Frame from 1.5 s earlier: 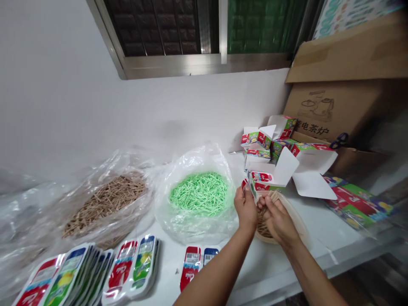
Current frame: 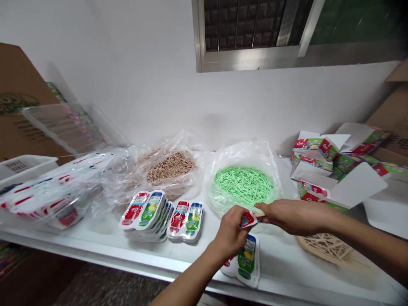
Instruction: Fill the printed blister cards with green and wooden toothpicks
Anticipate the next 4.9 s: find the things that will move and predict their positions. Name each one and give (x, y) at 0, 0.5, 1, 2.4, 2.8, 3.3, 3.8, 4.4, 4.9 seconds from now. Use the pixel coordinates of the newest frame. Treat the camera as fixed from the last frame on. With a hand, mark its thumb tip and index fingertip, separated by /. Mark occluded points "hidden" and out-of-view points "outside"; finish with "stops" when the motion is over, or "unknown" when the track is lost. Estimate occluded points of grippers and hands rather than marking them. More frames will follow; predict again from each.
red and green printed blister card: (249, 218) (254, 245) (246, 254) (247, 256) (242, 255) (244, 256) (244, 257) (235, 222) (221, 219)
bunch of wooden toothpicks: (258, 204) (249, 206) (243, 208) (241, 208) (240, 209) (240, 209) (242, 214) hidden hidden
left hand: (251, 223)/(252, 223) (250, 219)/(252, 225) (245, 216)/(248, 222) (245, 217)/(247, 224) (243, 216)/(245, 224) (243, 217)/(246, 227) (245, 220)/(250, 230) (227, 218)/(227, 206) (222, 225)/(215, 207)

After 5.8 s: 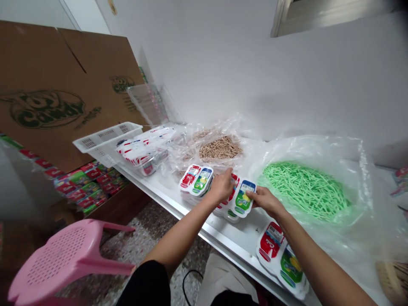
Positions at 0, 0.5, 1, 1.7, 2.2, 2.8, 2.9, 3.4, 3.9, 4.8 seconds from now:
red and green printed blister card: (238, 195) (233, 203) (229, 196) stops
red and green printed blister card: (280, 254) (280, 254) (280, 254) (279, 242) (289, 235) (284, 239) (284, 234) (292, 225) (281, 211) (267, 172)
left hand: (234, 183)/(233, 170) (230, 187)/(231, 182) (268, 229)/(262, 226) (273, 230)/(268, 230) (292, 231)/(289, 232) (278, 232)/(271, 207) (277, 232)/(267, 202) (300, 226)/(297, 224) (287, 207)/(286, 207) (268, 166)/(266, 170)
right hand: (244, 191)/(244, 194) (240, 198)/(246, 208) (258, 199)/(259, 209) (290, 226)/(293, 216) (303, 233)/(299, 235) (305, 236)/(297, 255) (308, 235)/(302, 258) (304, 232)/(297, 236) (301, 221)/(307, 233) (312, 185)/(311, 187)

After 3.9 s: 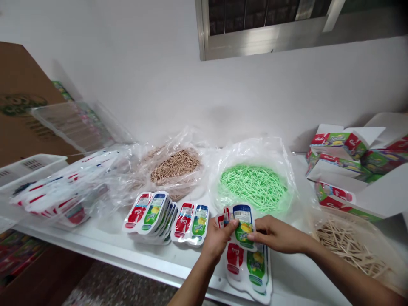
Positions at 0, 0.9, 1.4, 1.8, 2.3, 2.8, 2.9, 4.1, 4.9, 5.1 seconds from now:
red and green printed blister card: (235, 225) (217, 188) (254, 171) (247, 159) (245, 173) (245, 177) (245, 178) (235, 190) (227, 214) (231, 213)
left hand: (237, 220)/(238, 218) (217, 181)/(218, 184) (252, 165)/(253, 167) (248, 160)/(249, 165) (245, 172)/(248, 175) (244, 174)/(247, 178) (243, 174)/(247, 178) (234, 182)/(233, 183) (234, 202)/(231, 200) (238, 205)/(234, 208)
right hand: (250, 231)/(259, 239) (260, 185)/(260, 186) (262, 192)/(262, 195) (260, 185)/(260, 188) (264, 170)/(261, 177) (257, 179)/(251, 180) (256, 179)/(250, 183) (256, 192)/(255, 196) (260, 194)/(260, 194) (257, 190)/(253, 186)

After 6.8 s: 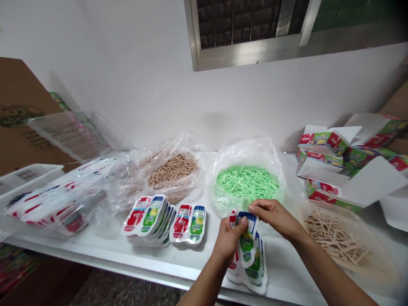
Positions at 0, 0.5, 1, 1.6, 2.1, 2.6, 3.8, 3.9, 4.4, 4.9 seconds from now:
red and green printed blister card: (243, 239) (244, 242) (245, 244) (246, 245) (245, 246) (242, 246) (241, 222) (241, 221) (249, 209) (251, 211)
left hand: (248, 219)/(251, 222) (247, 220)/(247, 220) (246, 221)/(247, 217) (247, 224)/(248, 218) (246, 224)/(248, 217) (245, 224)/(247, 217) (246, 220)/(247, 221) (248, 220)/(247, 217) (245, 209)/(251, 210) (249, 212)/(244, 219)
right hand: (249, 208)/(251, 217) (251, 211)/(249, 206) (251, 212)/(249, 210) (248, 210)/(246, 208) (250, 213)/(248, 211) (250, 209)/(252, 217) (265, 194)/(260, 186) (262, 207)/(257, 206) (270, 205)/(265, 206) (328, 217)/(339, 222)

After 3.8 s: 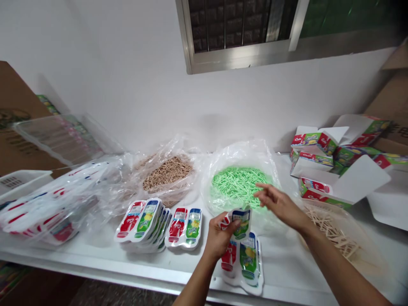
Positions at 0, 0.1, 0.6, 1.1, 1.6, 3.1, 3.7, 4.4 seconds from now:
red and green printed blister card: (235, 224) (236, 222) (243, 210) (246, 212) (247, 213) (254, 186) (331, 192) (316, 187)
bunch of wooden toothpicks: hidden hidden hidden hidden hidden (320, 211) (329, 211) (340, 204)
left hand: (240, 221)/(241, 221) (242, 221)/(242, 217) (239, 210)/(245, 210) (244, 212)/(239, 220) (245, 213)/(241, 219) (253, 186)/(254, 190) (323, 190)/(330, 190) (308, 183)/(308, 188)
right hand: (258, 194)/(254, 186) (255, 207)/(251, 207) (263, 205)/(259, 206) (320, 214)/(330, 219) (312, 217)/(313, 216) (322, 213)/(322, 217) (328, 213)/(325, 213) (330, 204)/(318, 208)

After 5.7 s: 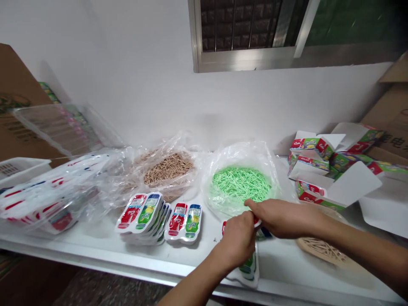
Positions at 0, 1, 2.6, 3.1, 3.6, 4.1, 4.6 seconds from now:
red and green printed blister card: (258, 225) (249, 252) (249, 256) (255, 253) (257, 226) (265, 231) (251, 231)
left hand: (251, 229)/(256, 226) (244, 220)/(249, 224) (243, 224)/(248, 227) (251, 227)/(249, 231) (256, 222)/(249, 216) (264, 228)/(257, 223) (252, 230)/(247, 226)
right hand: (260, 220)/(248, 212) (245, 209)/(240, 212) (242, 212)/(241, 214) (245, 220)/(233, 206) (311, 216)/(311, 218) (303, 199)/(303, 195) (257, 223)/(251, 209)

